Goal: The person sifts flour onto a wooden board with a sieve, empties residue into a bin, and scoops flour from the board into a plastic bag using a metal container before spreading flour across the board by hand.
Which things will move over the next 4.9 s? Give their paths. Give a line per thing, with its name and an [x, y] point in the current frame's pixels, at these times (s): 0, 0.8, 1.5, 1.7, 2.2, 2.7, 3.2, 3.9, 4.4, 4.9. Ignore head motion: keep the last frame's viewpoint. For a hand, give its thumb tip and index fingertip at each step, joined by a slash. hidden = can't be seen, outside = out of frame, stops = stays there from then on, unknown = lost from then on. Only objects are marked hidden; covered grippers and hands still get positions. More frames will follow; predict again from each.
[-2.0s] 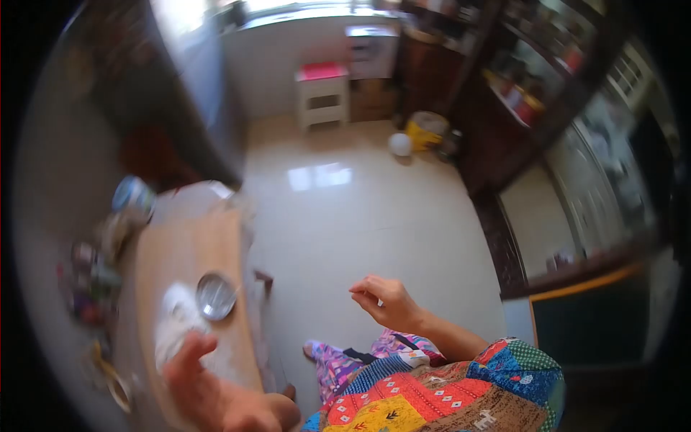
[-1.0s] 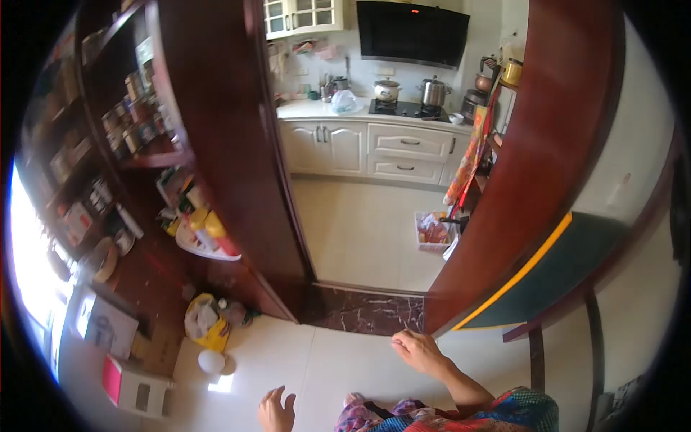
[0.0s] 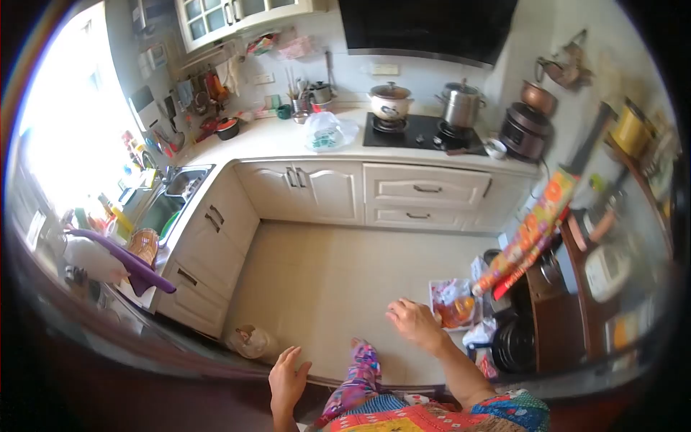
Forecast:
translucent plastic bag with green print: [328, 132] [328, 132] [331, 305] [350, 365] outside hidden hidden hidden hidden hidden
left hand: [308, 364]/[298, 350] [277, 258]/[264, 260] [322, 299]/[292, 318] [354, 389]/[333, 414] outside unknown
right hand: [390, 315]/[394, 310] [335, 130]/[341, 118] [308, 276]/[306, 274] [319, 360]/[320, 364] outside unknown

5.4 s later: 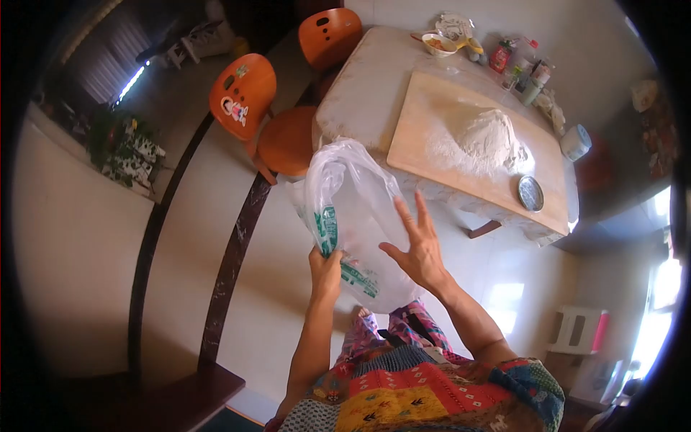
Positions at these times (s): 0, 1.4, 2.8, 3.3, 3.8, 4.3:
shallow round metal dish: [530, 193] [530, 193] [530, 193] [530, 193] [525, 205] [543, 182]
translucent plastic bag with green print: [356, 225] [368, 115] [383, 107] [386, 91] stops
left hand: [341, 248]/[339, 236] [336, 71]/[336, 77] [369, 79]/[374, 69] [398, 86]/[398, 82] [455, 116]/[454, 115] [481, 110]/[477, 106]
right hand: [390, 244]/[402, 201] [390, 122]/[380, 97] [397, 107]/[402, 97] [484, 126]/[494, 125] [536, 211]/[540, 219] [554, 188]/[549, 193]

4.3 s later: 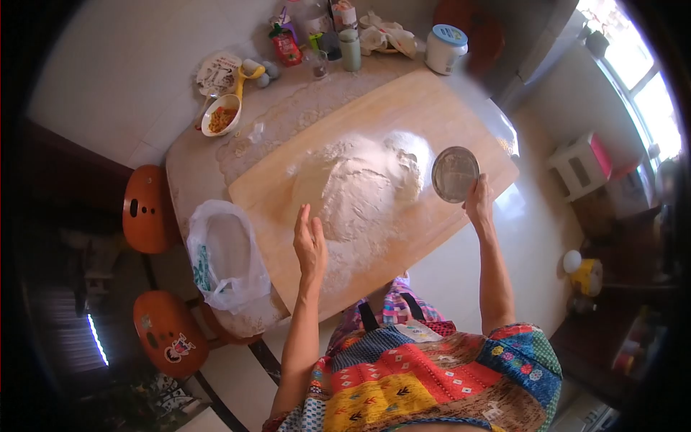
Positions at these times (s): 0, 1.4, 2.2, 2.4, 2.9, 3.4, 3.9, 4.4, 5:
shallow round metal dish: [455, 174] [380, 169] [375, 190] [361, 196] [276, 224] [229, 239] [229, 253] [253, 213] [438, 164]
left hand: [315, 219]/[308, 206] [374, 158]/[367, 149] [319, 202]/[315, 204] [309, 221]/[304, 223] [280, 275]/[273, 267] [212, 291]/[206, 286] [218, 288]/[211, 281] [259, 279]/[259, 271] [351, 229]/[346, 217]
right hand: [474, 179]/[471, 189] [391, 176]/[394, 180] [396, 196]/[394, 201] [382, 203]/[381, 209] [284, 225]/[288, 230] [229, 237]/[226, 233] [228, 249]/[220, 243] [264, 217]/[267, 217] [450, 174]/[453, 176]

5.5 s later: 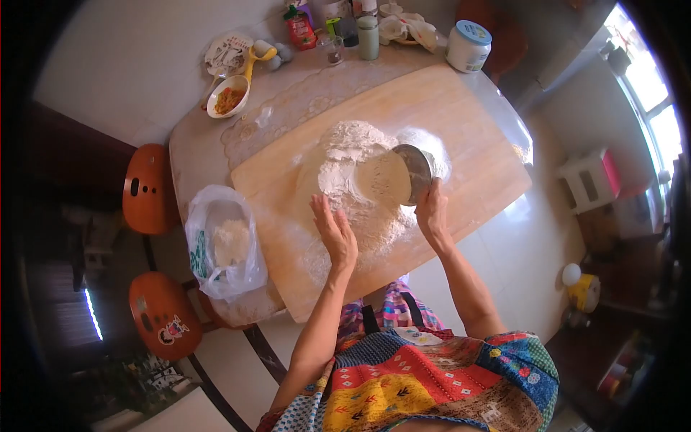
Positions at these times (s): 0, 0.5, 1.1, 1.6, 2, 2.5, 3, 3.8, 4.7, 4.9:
shallow round metal dish: [410, 175] [356, 173] [409, 180] [401, 180] [406, 179] [392, 189] [290, 214] [207, 232] [255, 194] [378, 190]
left hand: [341, 211]/[324, 195] [321, 216]/[305, 203] [362, 183]/[340, 164] [375, 177]/[356, 159] [402, 174]/[390, 157] [324, 205]/[314, 187] [292, 248]/[287, 237] [281, 259]/[276, 250] [295, 251]/[297, 244] [306, 250]/[304, 240]
right hand: [426, 185]/[427, 186] [383, 190]/[381, 184] [427, 188]/[427, 191] [413, 188]/[413, 193] [411, 190]/[410, 192] [415, 200]/[413, 200] [309, 217]/[311, 219] [223, 235]/[218, 229] [279, 198]/[281, 196] [403, 202]/[401, 203]

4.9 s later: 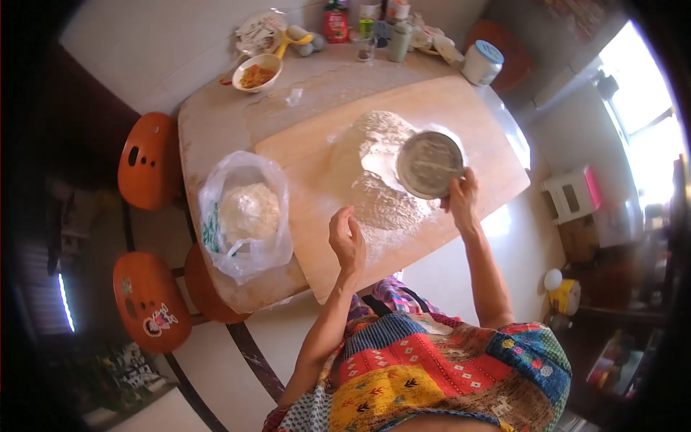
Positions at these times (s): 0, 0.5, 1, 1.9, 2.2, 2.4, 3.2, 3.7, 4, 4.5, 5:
shallow round metal dish: [430, 164] [443, 206] [420, 190] [389, 179] [298, 191] [258, 200] [228, 206] [333, 159] [431, 203] [408, 213] [392, 200]
left hand: [351, 220]/[351, 209] [396, 199]/[386, 179] [413, 186]/[399, 164] [341, 208]/[334, 198] [322, 222]/[318, 214] [318, 224]/[312, 214] [329, 228]/[325, 220] [331, 222]/[322, 209] [349, 209]/[337, 193] [362, 174]/[350, 157] [383, 180]/[378, 168]
right hand: [452, 175]/[448, 177] [461, 213]/[461, 216] [431, 198]/[428, 200] [411, 188]/[408, 188] [323, 188]/[323, 190] [277, 190]/[280, 193] [251, 205]/[245, 198] [363, 164]/[362, 166] [453, 205]/[452, 208] [429, 219]/[427, 221] [403, 203]/[401, 208]

